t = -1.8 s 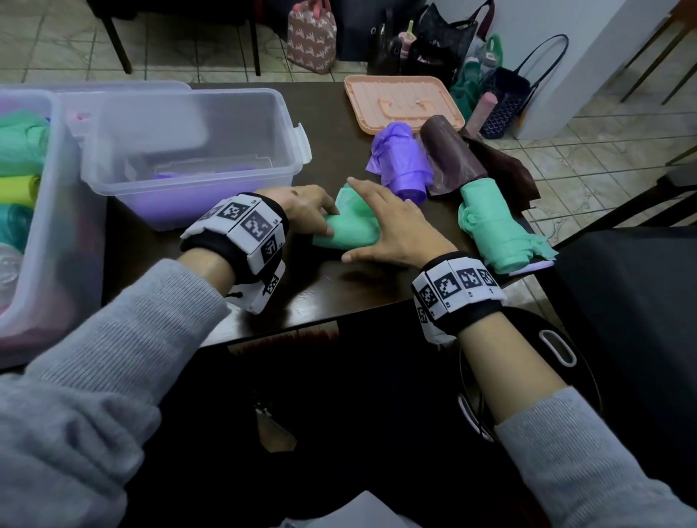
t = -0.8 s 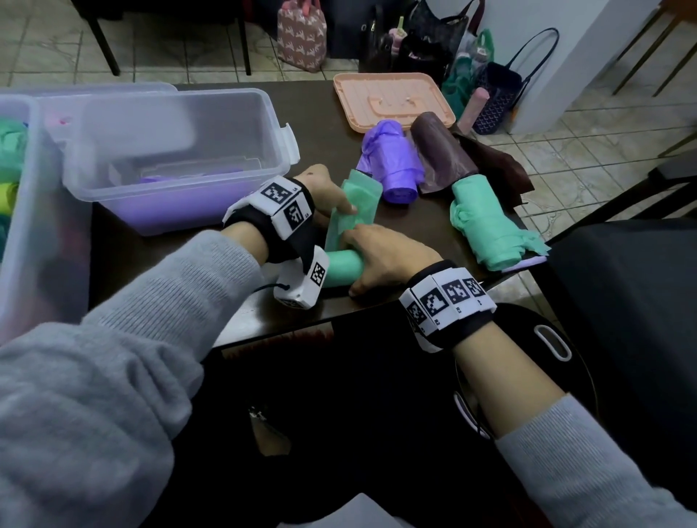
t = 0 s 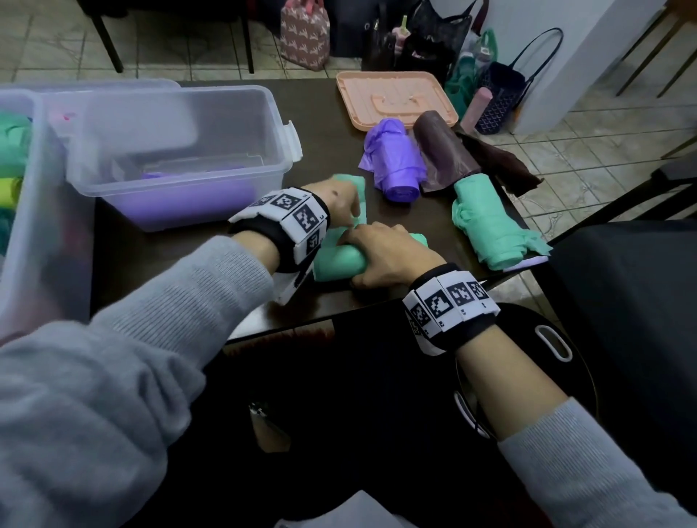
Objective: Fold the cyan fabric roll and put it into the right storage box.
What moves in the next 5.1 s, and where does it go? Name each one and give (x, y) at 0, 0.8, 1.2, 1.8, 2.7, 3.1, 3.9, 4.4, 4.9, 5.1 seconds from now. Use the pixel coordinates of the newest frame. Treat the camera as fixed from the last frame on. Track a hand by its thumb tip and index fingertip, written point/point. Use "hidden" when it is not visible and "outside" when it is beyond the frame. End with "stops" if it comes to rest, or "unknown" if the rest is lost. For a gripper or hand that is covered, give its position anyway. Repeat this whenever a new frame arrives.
mint green bag roll: (355, 257) (347, 256) (346, 244) (346, 236) (337, 246) (310, 249) (177, 154) (167, 162) (173, 165) (186, 167)
left hand: (353, 218)/(359, 207) (341, 217)/(352, 204) (331, 255)/(348, 220) (327, 252)/(335, 212) (321, 255)/(328, 227) (220, 175)/(206, 202) (182, 227)/(170, 212) (184, 232)/(165, 229) (184, 226)/(174, 225) (180, 210)/(172, 215)
right hand: (353, 278)/(339, 247) (340, 281)/(338, 244) (341, 248)/(346, 226) (346, 254)/(344, 222) (322, 269)/(333, 238) (300, 266)/(301, 232) (178, 181)/(179, 141) (170, 181)/(168, 133) (178, 151)/(176, 134) (200, 102)/(172, 86)

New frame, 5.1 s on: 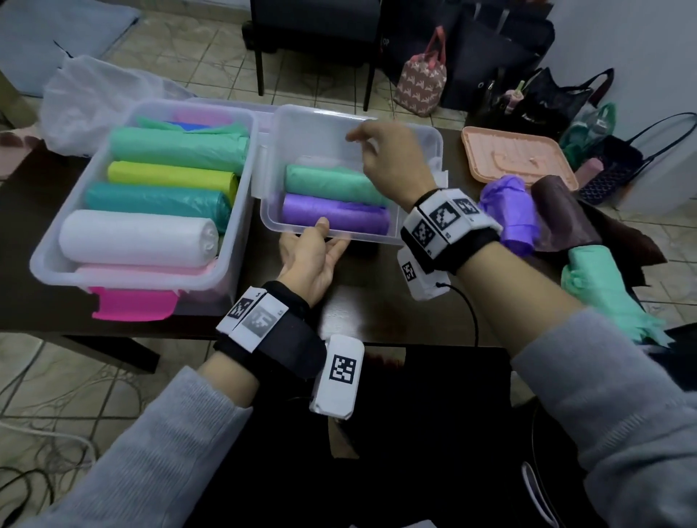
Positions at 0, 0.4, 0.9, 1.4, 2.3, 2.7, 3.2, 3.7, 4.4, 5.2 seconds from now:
mint green bag roll: (602, 288) (602, 288) (602, 288) (602, 288) (497, 294) (501, 291) (491, 294) (505, 315) (492, 312) (496, 312)
left hand: (330, 222)/(315, 223) (326, 200)/(310, 202) (325, 188)/(310, 200) (467, 273)/(432, 242) (434, 285)/(443, 261) (454, 327)/(485, 281) (474, 206)/(466, 211) (524, 148)/(504, 135) (474, 271)/(461, 266) (498, 165)/(483, 152)
right hand: (375, 141)/(355, 125) (428, 179)/(430, 159) (426, 175)/(429, 160) (536, 227)/(542, 202) (483, 268)/(519, 266) (522, 257)/(514, 294) (484, 310)/(469, 270) (468, 339)/(461, 298) (468, 338)/(456, 299) (475, 340)/(456, 295)

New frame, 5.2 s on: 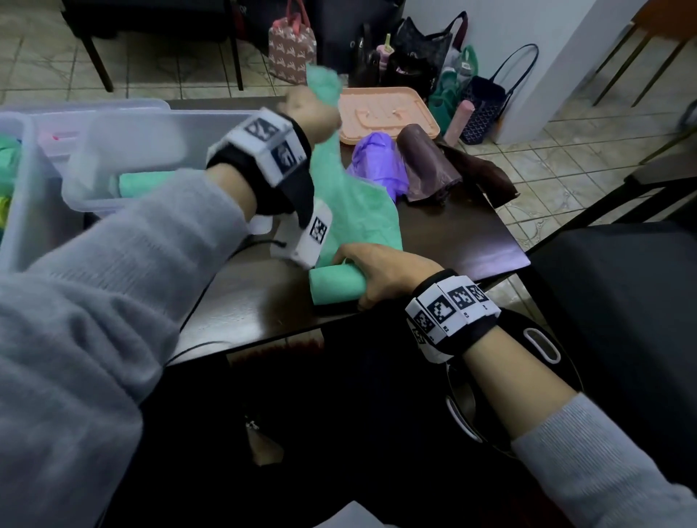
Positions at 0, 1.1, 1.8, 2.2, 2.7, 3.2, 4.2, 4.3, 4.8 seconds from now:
mint green bag roll: (351, 278) (341, 279) (335, 267) (332, 258) (327, 273) (338, 264) (331, 252) (328, 249) (329, 271)
left hand: (337, 123)/(323, 112) (334, 245)/(340, 209) (326, 253)/(336, 241) (318, 277)/(329, 239) (311, 278)/(326, 249) (317, 279)/(328, 244) (302, 280)/(326, 234) (304, 276)/(327, 231) (313, 279)/(325, 242)
right hand: (361, 305)/(337, 265) (342, 305)/(329, 268) (329, 272)/(328, 261) (329, 262)/(339, 232) (328, 299)/(339, 267) (330, 270)/(336, 251) (341, 242)/(337, 224) (338, 253)/(338, 228) (333, 291)/(338, 262)

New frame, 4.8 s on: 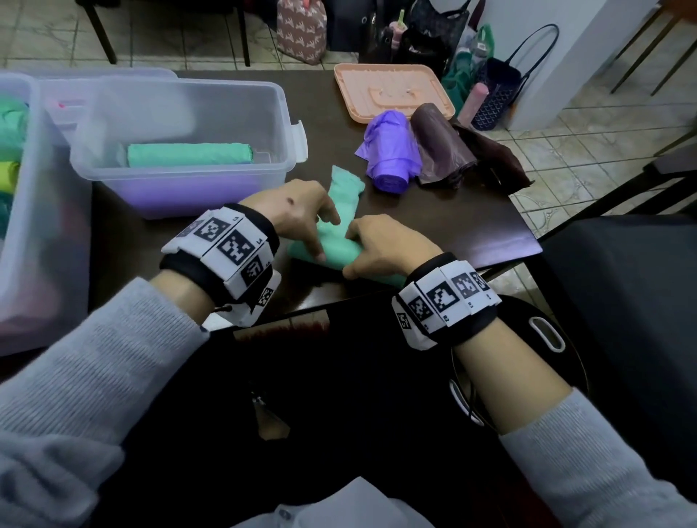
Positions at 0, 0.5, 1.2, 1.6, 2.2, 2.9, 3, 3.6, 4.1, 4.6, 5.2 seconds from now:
mint green bag roll: (341, 250) (354, 246) (345, 221) (356, 234) (351, 228) (301, 232) (289, 211) (179, 149) (171, 167) (165, 149) (169, 162)
left hand: (323, 259)/(335, 222) (330, 225)/(347, 214) (324, 246)/(339, 199) (324, 239)/(335, 211) (326, 235)/(326, 208) (155, 158)/(147, 190) (106, 148)/(109, 182) (114, 196)/(111, 174) (111, 186)/(111, 170) (103, 165)/(116, 160) (94, 153)/(123, 167)
right hand: (343, 272)/(348, 243) (349, 240)/(350, 232) (343, 246)/(349, 210) (326, 218)/(359, 217) (331, 188)/(334, 212) (280, 248)/(285, 222) (258, 223)/(265, 197) (149, 154)/(157, 119) (147, 172)/(159, 144) (144, 154)/(155, 129) (132, 139)/(157, 147)

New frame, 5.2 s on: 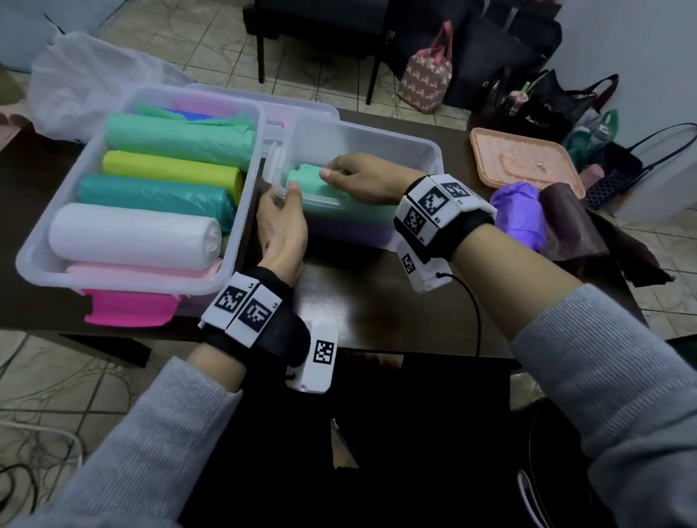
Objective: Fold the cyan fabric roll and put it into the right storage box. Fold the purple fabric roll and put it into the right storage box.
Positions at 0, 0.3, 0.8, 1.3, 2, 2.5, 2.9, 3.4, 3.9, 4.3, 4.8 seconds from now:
purple bag roll: (519, 214) (519, 214) (513, 214) (506, 224) (469, 249) (487, 272) (480, 268) (487, 272) (479, 280) (471, 300) (468, 303)
left hand: (298, 175)/(303, 187) (310, 203)/(292, 210) (475, 302)/(458, 264) (484, 309)/(465, 275) (458, 302)/(451, 265) (473, 266)/(487, 262) (501, 202)/(497, 197) (472, 272)/(483, 272) (515, 191)/(498, 188) (536, 148)/(502, 156) (500, 247)/(464, 239)
right hand: (322, 169)/(329, 176) (343, 155)/(350, 180) (511, 223)/(520, 207) (492, 243)/(510, 225) (507, 268)/(491, 232) (515, 296)/(518, 271) (504, 303)/(508, 261) (498, 299)/(505, 261) (497, 325)/(506, 273) (460, 334)/(458, 289) (472, 344)/(465, 303)

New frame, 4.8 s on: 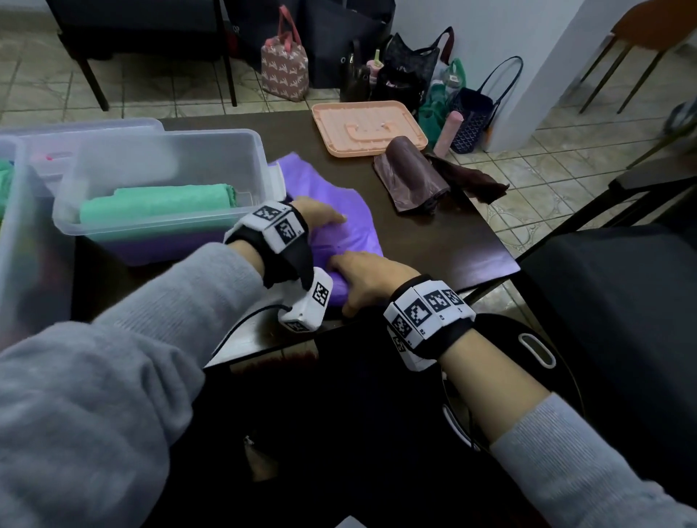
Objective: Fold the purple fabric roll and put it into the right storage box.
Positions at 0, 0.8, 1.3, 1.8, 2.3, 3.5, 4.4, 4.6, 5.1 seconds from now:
purple bag roll: (340, 274) (342, 286) (340, 284) (336, 288) (338, 286) (336, 254) (334, 263) stops
left hand: (348, 212)/(320, 214) (345, 169)/(334, 159) (345, 253)/(343, 217) (341, 255)/(343, 218) (342, 253)/(343, 218) (314, 282)/(318, 242) (328, 284)/(327, 256) (329, 283)/(329, 256) (329, 262)/(324, 239)
right hand: (345, 312)/(333, 275) (352, 323)/(333, 272) (354, 314)/(329, 277) (348, 316)/(321, 280) (338, 314)/(326, 274) (333, 239)/(341, 230) (327, 287)/(346, 266) (334, 295)/(354, 258) (340, 278)/(343, 243)

